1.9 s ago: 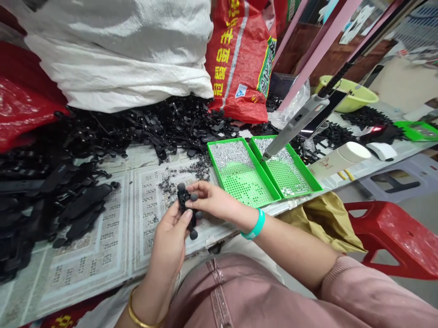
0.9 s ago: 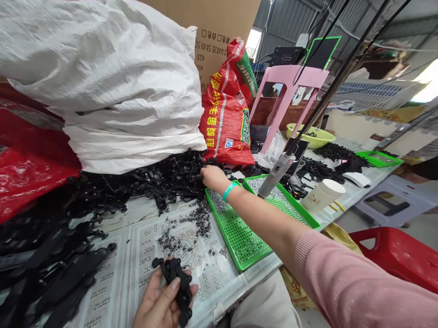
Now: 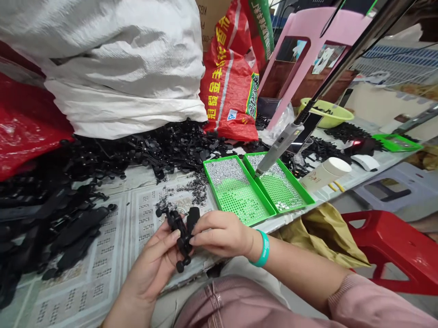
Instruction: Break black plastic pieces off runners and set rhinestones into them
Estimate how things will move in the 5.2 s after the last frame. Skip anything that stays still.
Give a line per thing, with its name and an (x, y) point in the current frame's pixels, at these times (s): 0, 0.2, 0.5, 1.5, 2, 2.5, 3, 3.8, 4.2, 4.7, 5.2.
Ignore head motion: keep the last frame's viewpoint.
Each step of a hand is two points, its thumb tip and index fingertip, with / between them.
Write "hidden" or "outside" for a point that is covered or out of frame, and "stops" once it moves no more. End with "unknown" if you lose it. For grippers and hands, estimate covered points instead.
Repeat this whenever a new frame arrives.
black plastic bracket with knobbed arms: (178, 233) (182, 239) (190, 242) (163, 223) (165, 227) (174, 225) (170, 239) (183, 233) (188, 233) (186, 238) (189, 236)
black oval plastic cover: (192, 221) (197, 232) (206, 235) (168, 228) (164, 230) (175, 224) (175, 238) (185, 237) (191, 237) (189, 241) (192, 240)
left hand: (184, 231)/(184, 216) (188, 234)/(187, 219) (197, 237)/(193, 222) (167, 227)/(153, 216) (165, 226)/(155, 221) (166, 230)/(164, 218) (168, 228)/(169, 227) (170, 254)/(165, 241) (178, 252)/(178, 242) (176, 257)/(177, 250) (179, 253)/(179, 251)
right hand: (200, 244)/(189, 247) (200, 226)/(189, 222) (198, 221)/(191, 209) (184, 225)/(189, 222) (183, 224)/(189, 222) (190, 211)/(189, 215) (188, 246)/(180, 233) (196, 235)/(197, 225) (204, 231)/(202, 224) (202, 238)/(202, 226) (204, 234)/(203, 229)

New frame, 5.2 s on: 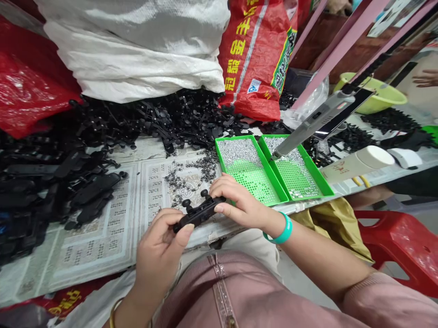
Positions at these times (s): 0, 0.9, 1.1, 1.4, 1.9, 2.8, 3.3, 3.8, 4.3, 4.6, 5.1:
black plastic bracket with knobbed arms: (198, 210) (209, 213) (209, 212) (219, 208) (224, 203) (226, 204) (226, 203) (223, 204) (222, 202) (228, 211) (221, 218)
black oval plastic cover: (201, 214) (210, 216) (211, 213) (220, 208) (225, 203) (227, 204) (227, 203) (224, 204) (223, 202) (229, 211) (222, 218)
gray electric screwdriver: (311, 125) (311, 125) (311, 125) (324, 125) (314, 163) (321, 162) (309, 164) (303, 174) (363, 180) (302, 163) (297, 169)
left hand: (187, 224)/(188, 223) (210, 223)/(204, 219) (215, 209)/(205, 209) (223, 203)/(214, 206) (228, 200)/(220, 206) (229, 198)/(224, 205) (229, 199)/(224, 205) (224, 199)/(221, 207) (224, 197)/(220, 204) (233, 205)/(222, 199) (232, 209)/(219, 203)
right hand: (214, 210)/(212, 205) (220, 221)/(219, 207) (296, 152)/(324, 130) (304, 133)/(313, 122) (301, 167)/(279, 161) (318, 163)/(274, 158) (300, 167)/(264, 164) (278, 189)/(251, 184) (325, 196)/(277, 168) (286, 168)/(265, 156) (286, 176)/(263, 165)

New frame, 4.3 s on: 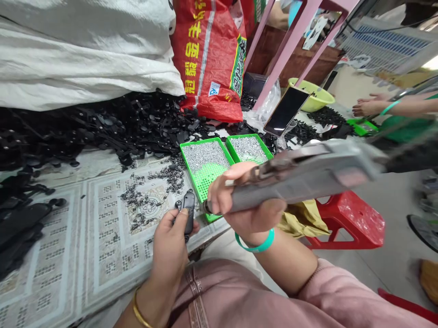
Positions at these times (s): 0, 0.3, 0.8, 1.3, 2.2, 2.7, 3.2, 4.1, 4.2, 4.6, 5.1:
black plastic bracket with knobbed arms: (188, 212) (194, 221) (187, 231) (189, 232) (190, 231) (190, 232) (179, 218) (192, 193) (179, 195) (178, 207) (182, 208)
black oval plastic cover: (189, 212) (195, 221) (188, 231) (190, 233) (190, 232) (191, 234) (180, 218) (193, 193) (180, 195) (179, 207) (184, 207)
gray electric screwdriver: (291, 179) (252, 165) (250, 170) (245, 170) (247, 170) (244, 179) (297, 160) (239, 157) (250, 155) (256, 171) (266, 169)
left hand: (189, 207)/(186, 215) (197, 214)/(188, 209) (197, 220)/(186, 214) (195, 219)/(185, 218) (194, 216)/(185, 216) (194, 216)/(184, 216) (183, 205)/(176, 202) (188, 215)/(188, 217) (184, 214)/(182, 216) (181, 220)/(173, 229) (186, 220)/(181, 228)
right hand: (263, 199)/(224, 174) (237, 171)/(218, 160) (239, 179)/(220, 169) (235, 178)/(218, 171) (241, 174)/(210, 169) (226, 196)/(204, 194) (226, 181)/(217, 160) (204, 172)/(211, 156) (216, 165)/(219, 155) (247, 179)/(229, 171) (262, 172)/(234, 167)

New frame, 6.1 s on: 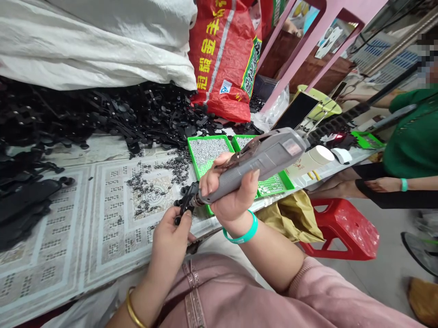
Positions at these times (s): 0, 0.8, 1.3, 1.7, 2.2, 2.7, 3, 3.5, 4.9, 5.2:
black plastic bracket with knobbed arms: (186, 202) (182, 205) (183, 202) outside hidden hidden hidden hidden hidden hidden
black oval plastic cover: (188, 200) (184, 204) (184, 202) outside hidden hidden hidden hidden hidden hidden
gray electric screwdriver: (253, 165) (241, 169) (236, 169) (321, 157) (314, 155) (287, 145) (276, 140) (268, 126) stops
black plastic bracket with knobbed arms: hidden hidden hidden hidden hidden (152, 147) (158, 176) (190, 228) (126, 226) (129, 229)
left hand: (190, 211)/(186, 217) (188, 209)/(187, 216) (191, 208)/(189, 215) (33, 179)/outside (160, 132)/(164, 130) (166, 145)/(162, 147) (169, 166)/(166, 170) (176, 211)/(175, 218) (127, 216)/(123, 210) (138, 215)/(128, 213)
right hand: (251, 169)/(216, 164) (229, 183)/(202, 185) (227, 188)/(194, 175) (305, 171)/(267, 151) (299, 157)/(283, 145) (276, 145)/(267, 150) (263, 149)/(262, 145) (195, 241)/(173, 209) (147, 204)/(142, 205) (145, 221)/(143, 220)

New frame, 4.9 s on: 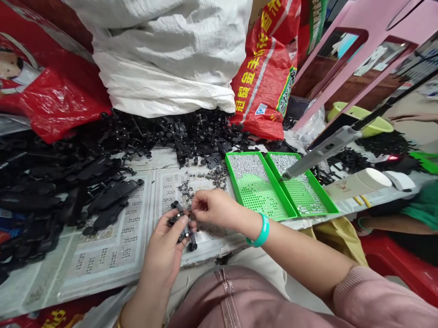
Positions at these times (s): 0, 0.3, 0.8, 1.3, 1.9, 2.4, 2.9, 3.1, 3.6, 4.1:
black plastic bracket with knobbed arms: (183, 225) (187, 228) (193, 232) (194, 235) (197, 236) (200, 244) (199, 243) (199, 243) (183, 223) (183, 222)
left hand: (188, 216)/(180, 211) (196, 217)/(184, 214) (196, 220)/(189, 216) (198, 221)/(193, 218) (202, 221)/(197, 220) (204, 226)/(199, 225) (204, 227)/(201, 225) (202, 224)/(197, 223) (192, 226)/(185, 226) (190, 224)/(183, 225)
right hand: (198, 209)/(194, 209) (198, 224)/(197, 222) (200, 219)/(203, 221) (199, 219)/(203, 221) (201, 218)/(204, 220) (199, 221)/(205, 224) (201, 222)/(206, 225) (200, 220)/(205, 225) (196, 220)/(200, 222) (209, 196)/(209, 197)

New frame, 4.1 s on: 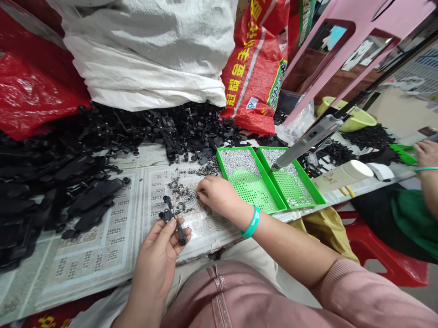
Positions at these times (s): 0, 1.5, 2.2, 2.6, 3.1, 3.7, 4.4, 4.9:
black plastic bracket with knobbed arms: (172, 220) (181, 213) (182, 213) (182, 213) (186, 215) (199, 217) (212, 206) (204, 212)
left hand: (178, 221)/(172, 222) (186, 215)/(183, 213) (188, 216)/(184, 211) (192, 217)/(188, 213) (195, 221)/(191, 214) (198, 217)/(203, 217) (107, 140)/(99, 135) (100, 142)/(89, 136)
right hand: (200, 193)/(199, 193) (187, 216)/(196, 221) (190, 216)/(197, 220) (189, 216)/(195, 218) (194, 222)/(197, 223) (196, 200)/(191, 203) (201, 207)/(202, 211) (193, 211)/(197, 215)

